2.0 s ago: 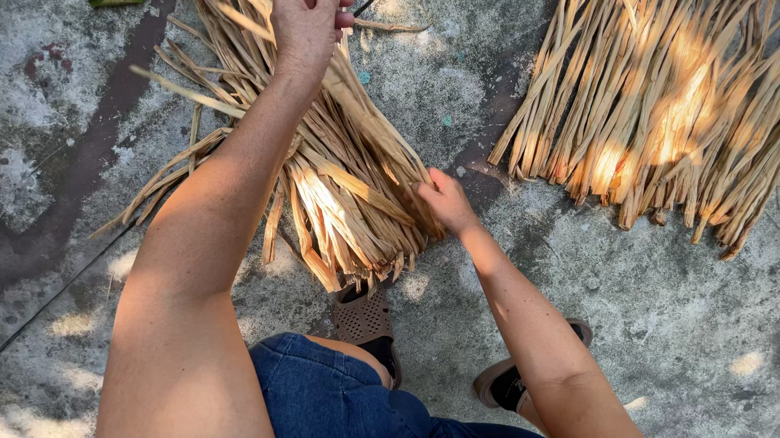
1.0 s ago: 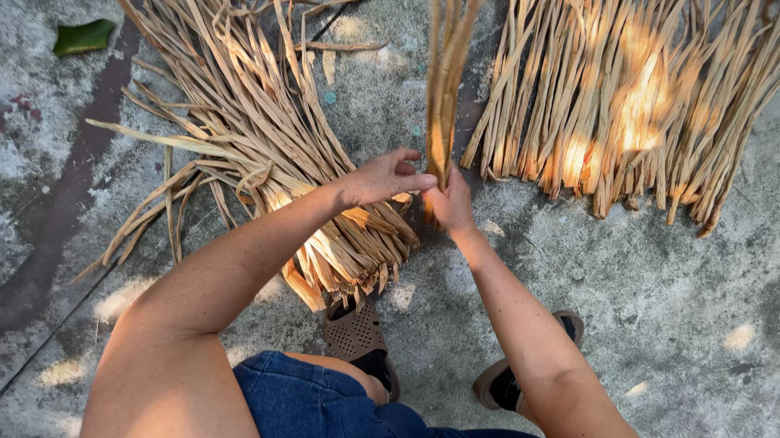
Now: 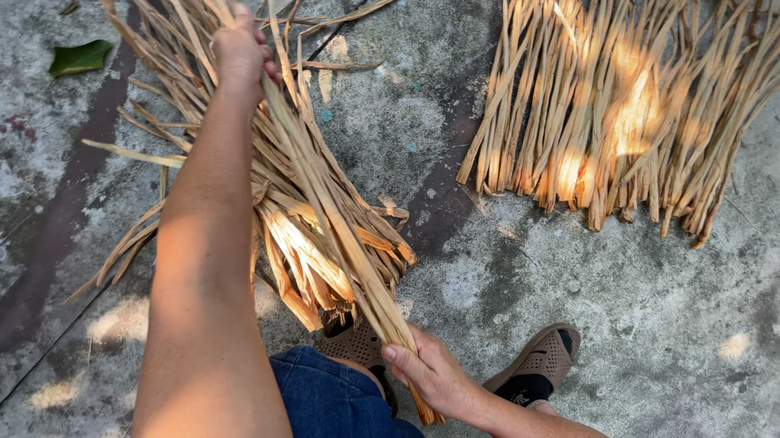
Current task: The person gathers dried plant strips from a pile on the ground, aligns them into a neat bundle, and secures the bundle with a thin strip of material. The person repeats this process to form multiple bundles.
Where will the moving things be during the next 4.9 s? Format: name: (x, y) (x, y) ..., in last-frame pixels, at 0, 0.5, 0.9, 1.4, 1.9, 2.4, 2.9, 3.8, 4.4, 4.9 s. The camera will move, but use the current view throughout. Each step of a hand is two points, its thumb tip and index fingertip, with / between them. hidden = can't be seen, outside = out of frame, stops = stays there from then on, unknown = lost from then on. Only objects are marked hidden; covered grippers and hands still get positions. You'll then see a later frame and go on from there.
bunch of dried plant strips: (327, 213) (452, 82) (472, 76) stops
bunch of dried plant strips: hidden hidden hidden hidden (299, 175) (324, 130) (415, 134) (386, 163) (317, 194) (419, 181)
right hand: (389, 342)/(386, 348) (430, 168)/(440, 166) (415, 192)/(425, 169) (309, 262)/(340, 203) (365, 231)/(366, 202) (393, 220)/(388, 198) (482, 231)/(464, 214) (381, 249)/(376, 247) (374, 344)/(364, 307) (398, 259)/(390, 249)

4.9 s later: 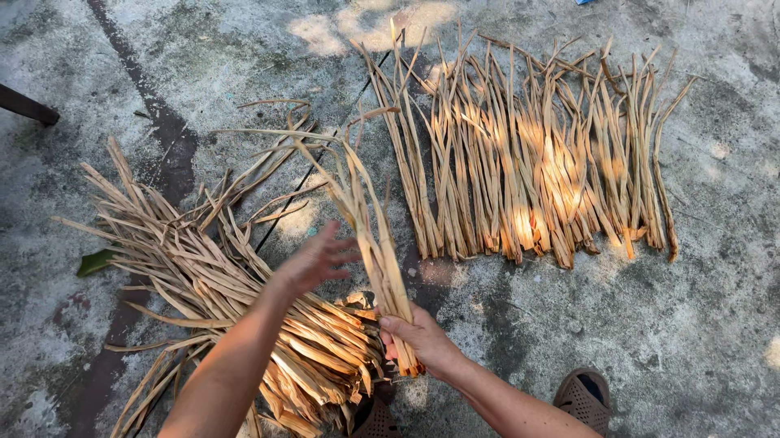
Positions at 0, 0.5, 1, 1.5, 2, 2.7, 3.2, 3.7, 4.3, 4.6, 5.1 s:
bunch of dried plant strips: (372, 243) (303, 265) (276, 220) (390, 146) (379, 182) stops
bunch of dried plant strips: hidden hidden hidden hidden hidden hidden (244, 291) (240, 274) (244, 220) (317, 182) (347, 203)
left hand: (328, 219)/(333, 220) (281, 196)/(290, 198) (216, 122)/(228, 131) (302, 179)/(299, 172) (260, 205)/(260, 199) (289, 225)/(290, 222) (234, 261)/(205, 277) (244, 269)/(222, 269) (248, 197)/(231, 187) (323, 179)/(299, 153) (363, 207)/(349, 176)
right hand: (382, 320)/(377, 317) (357, 371)/(357, 366) (374, 348)/(380, 335) (401, 220)/(420, 197) (356, 269)/(368, 243) (323, 331)/(336, 295) (332, 320)/(340, 302) (346, 323)/(350, 303) (306, 294)/(310, 248) (315, 265)/(321, 255) (334, 254)/(332, 232)

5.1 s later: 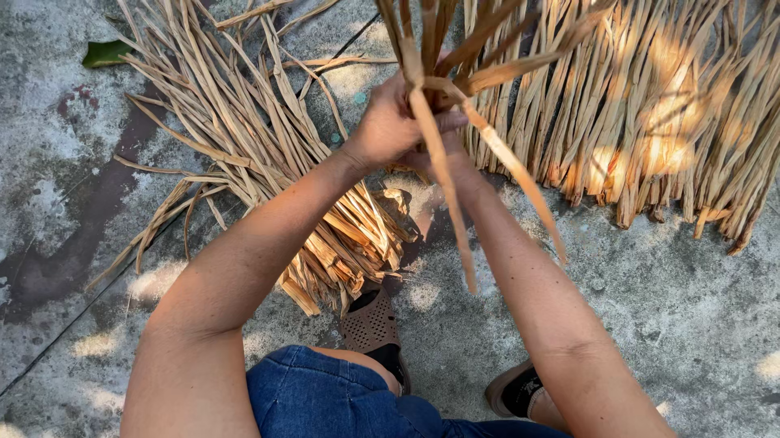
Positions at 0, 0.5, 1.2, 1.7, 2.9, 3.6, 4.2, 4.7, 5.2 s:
bunch of dried plant strips: (427, 97) (363, 145) (317, 192) (415, 88) (432, 74) stops
bunch of dried plant strips: hidden hidden hidden hidden (325, 170) (332, 167) (325, 158) (339, 145) (346, 173)
left hand: (458, 118)/(451, 64) (352, 26)/(356, 48) (208, 16)/(226, 41) unknown
right hand: (389, 157)/(394, 128) (373, 216)/(378, 217) (397, 319)/(400, 297) (404, 184)/(417, 161) (372, 230)/(378, 215) (371, 229)/(373, 217) (363, 233)/(375, 220) (348, 245)/(357, 241) (357, 275)/(372, 275)

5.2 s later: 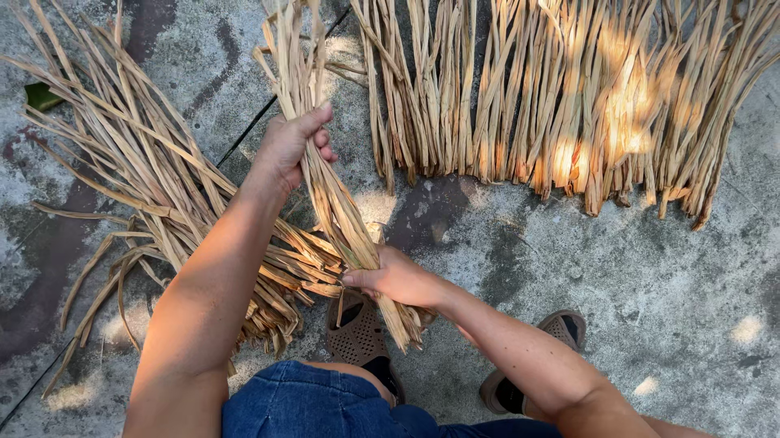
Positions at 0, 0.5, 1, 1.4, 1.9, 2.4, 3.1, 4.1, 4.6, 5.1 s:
bunch of dried plant strips: (323, 183) (320, 216) (290, 228) (337, 213) outside outside (760, 131) (760, 131) (760, 131) hidden
left hand: (327, 104)/(327, 115) (261, 64)/(271, 84) (177, 65)/(195, 86) (143, 59)/(172, 72) (350, 218)/(340, 175) (344, 253)/(340, 207) (360, 166)/(346, 148) (415, 34)/(424, 18) (335, 118)/(331, 111) (193, 198)/(161, 201)
right hand: (346, 281)/(361, 280) (370, 338)/(379, 324) (393, 375)/(395, 349) (504, 344)/(487, 308) outside (759, 178)/outside (753, 180)/(775, 177) (727, 172)/(736, 162) (613, 155)/(612, 138) (390, 207)/(381, 198)

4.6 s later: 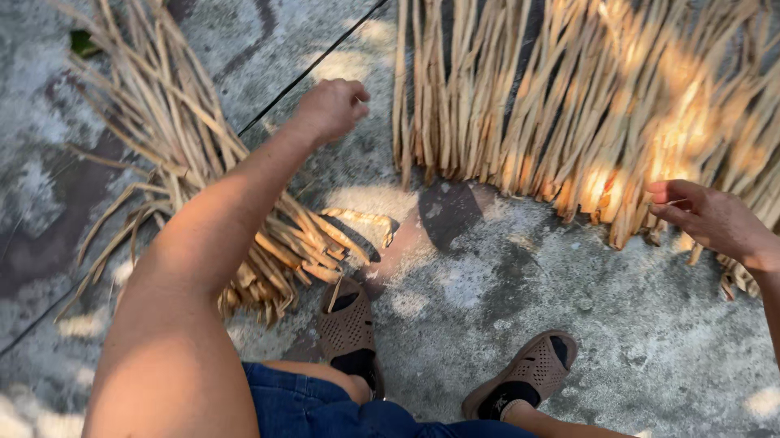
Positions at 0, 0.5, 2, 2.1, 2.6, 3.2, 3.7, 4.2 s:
bunch of dried plant strips: hidden (190, 170) (188, 170) (202, 167) (296, 156) (297, 136) (255, 114) (250, 98)
left hand: (367, 112)/(364, 103) (208, 167)/(176, 164) (203, 159)/(193, 149) (217, 153)/(204, 143) (308, 168)/(282, 148) (309, 145)/(286, 128) (276, 118)/(267, 105) (294, 128)/(282, 107)
right hand: (655, 208)/(657, 189) (404, 218)/(398, 206) (345, 225)/(343, 215) (336, 220)/(334, 209) (339, 226)/(338, 193) (333, 250)/(335, 212) (339, 225)/(330, 207) (360, 175)/(356, 156)

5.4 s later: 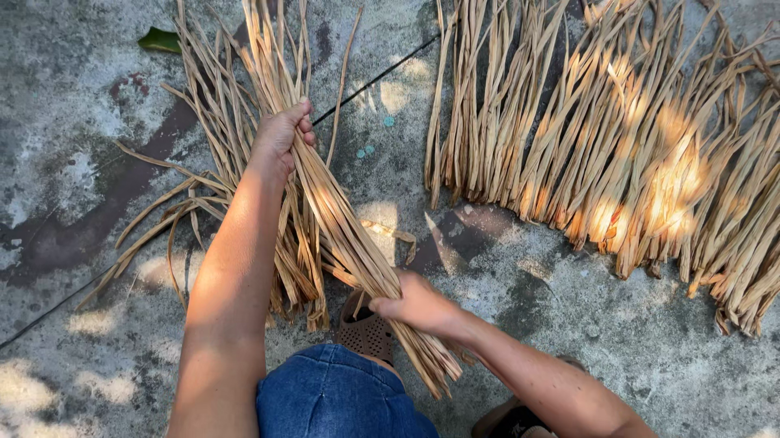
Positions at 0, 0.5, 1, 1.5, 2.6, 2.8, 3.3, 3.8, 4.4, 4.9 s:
bunch of dried plant strips: (323, 195) (320, 210) (449, 106) (432, 106) (421, 112) (421, 112) (421, 112) (421, 112) (421, 112) hidden
bunch of dried plant strips: (238, 152) (238, 152) (238, 152) (238, 152) (213, 190) (192, 188) (218, 192) (234, 196) (113, 178) (329, 191)
left hand: (304, 98)/(306, 109) (241, 56)/(254, 83) (351, 74)/(342, 60) (412, 193)/(402, 162) (261, 213)/(228, 196) (253, 193)/(250, 188) (286, 177)/(248, 175) (292, 200)/(233, 174) (237, 147)/(219, 129) (381, 192)/(364, 146)
right hand: (372, 307)/(374, 283) (411, 377)/(411, 349) (418, 162)/(457, 140) (435, 187)/(456, 152) (384, 253)/(376, 243) (385, 252)/(377, 244) (383, 249)/(376, 240) (389, 250)/(381, 242) (380, 228)/(373, 212) (347, 218)/(346, 196)

